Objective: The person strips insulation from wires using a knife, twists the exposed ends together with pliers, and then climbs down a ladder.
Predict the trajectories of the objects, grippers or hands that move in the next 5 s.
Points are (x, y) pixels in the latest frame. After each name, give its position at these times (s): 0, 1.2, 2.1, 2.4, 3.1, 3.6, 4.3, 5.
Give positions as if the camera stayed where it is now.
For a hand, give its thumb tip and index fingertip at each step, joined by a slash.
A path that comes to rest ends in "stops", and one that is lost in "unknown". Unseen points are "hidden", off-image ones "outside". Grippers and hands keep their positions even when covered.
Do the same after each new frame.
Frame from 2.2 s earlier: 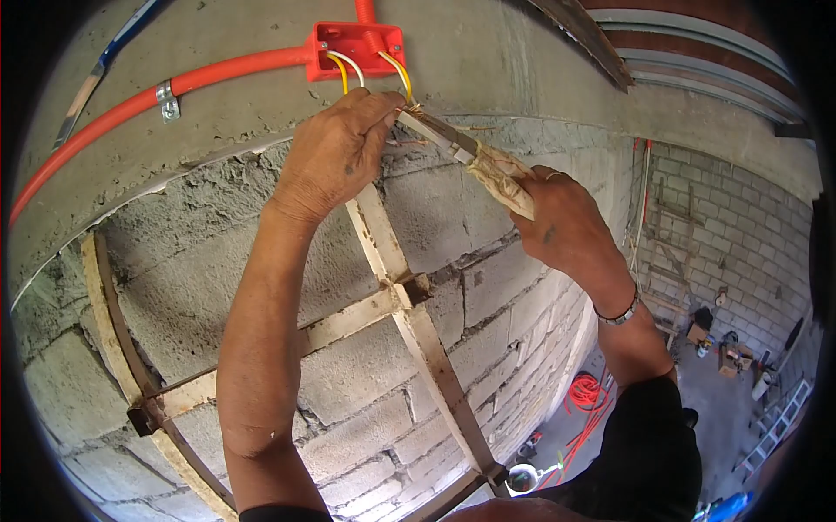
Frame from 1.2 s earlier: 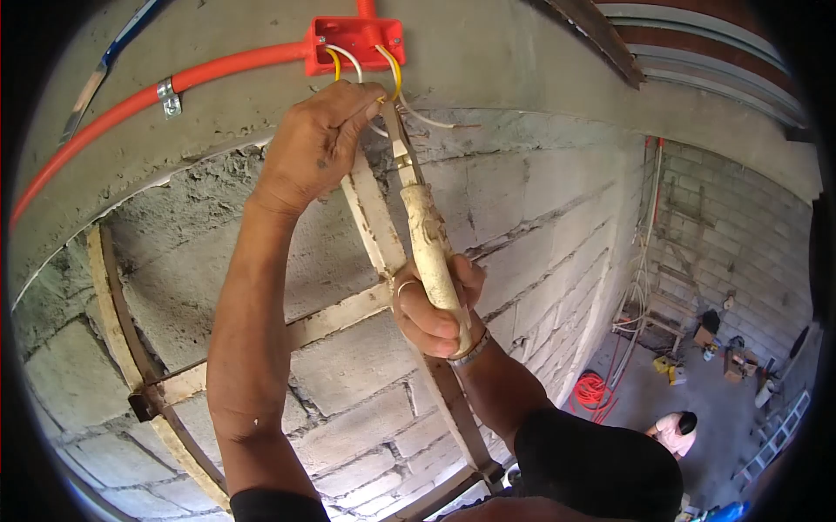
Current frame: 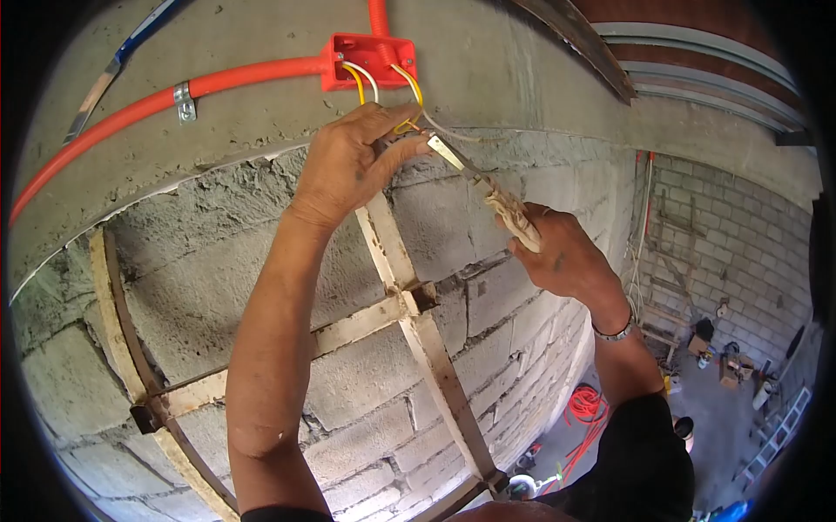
pliers with cream handles: (489, 191) (477, 176) (465, 202) (461, 204) (429, 227) (519, 271) (510, 370) (492, 177)
left hand: (420, 145)/(411, 111) (399, 127)/(409, 115) (404, 135)/(409, 126) (402, 136)/(406, 126) (400, 129)/(406, 125) (407, 126)/(411, 111) (418, 125)/(403, 115) (409, 129)/(414, 112)
right hand: (514, 243)/(518, 229) (511, 226)/(520, 219) (487, 253)/(473, 262) (483, 258)/(472, 265) (459, 275)/(461, 317) (510, 319)/(486, 339) (513, 415)/(504, 411) (529, 228)/(523, 200)

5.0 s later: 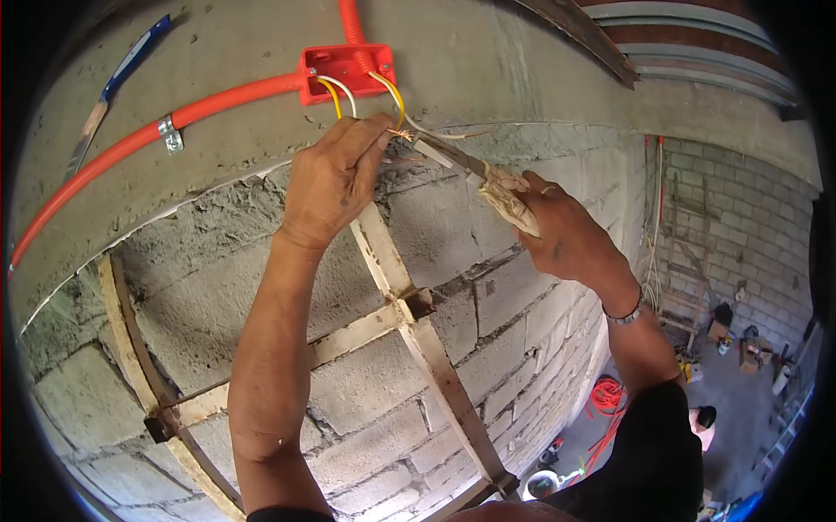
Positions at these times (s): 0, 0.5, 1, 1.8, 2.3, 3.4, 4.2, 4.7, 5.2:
pliers with cream handles: (482, 177) (471, 173) (462, 184) (500, 288) (486, 443) (483, 120) stops
left hand: (384, 138)/(389, 120) (384, 140)/(389, 125) (379, 142)/(383, 127) (388, 153)/(389, 126) (384, 119)/(370, 131) (379, 143)/(390, 129) stops
right hand: (523, 227)/(516, 199) (513, 219)/(506, 194) (498, 235)/(505, 230) (511, 337)/(486, 361) (502, 481)/(492, 481) (575, 130)/(537, 97) (566, 112)/(539, 84) (569, 122)/(540, 98) (570, 118)/(535, 89)

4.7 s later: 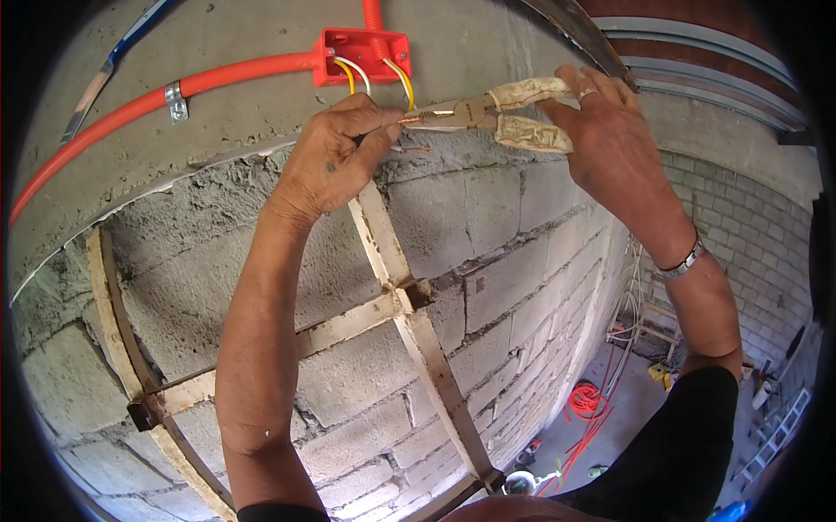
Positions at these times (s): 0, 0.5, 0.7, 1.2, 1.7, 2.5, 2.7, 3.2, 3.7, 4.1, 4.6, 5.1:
pliers with cream handles: (494, 114) (493, 111) (494, 112) (492, 112) (492, 116) (490, 244) (517, 289) (568, 162) (490, 86) (486, 89) (494, 124) (521, 234)
pair of yellow wires: (406, 111) (406, 109) (407, 110) (406, 109) (406, 111) (404, 121) (403, 118) (390, 119) (395, 115) (392, 113) (398, 117) (402, 118)
left hand: (393, 135)/(402, 118) (391, 134)/(403, 117) (392, 134)/(402, 115) (393, 135)/(402, 118) (391, 133)/(400, 118) (393, 139)/(397, 118) (403, 136)/(393, 122) (379, 107)/(394, 115) (383, 117)/(397, 106) (382, 120)/(395, 109) (382, 131)/(391, 120) (402, 131)/(390, 127)
right hand: (580, 127)/(554, 100) (582, 123)/(550, 91) (581, 125)/(553, 94) (580, 126)/(553, 94) (576, 136)/(563, 119) (536, 276)/(508, 320) (564, 323)/(523, 354) (558, 235)/(542, 219) (578, 87)/(540, 59) (570, 92)/(535, 66) (558, 127)/(553, 119) (555, 271)/(536, 298)

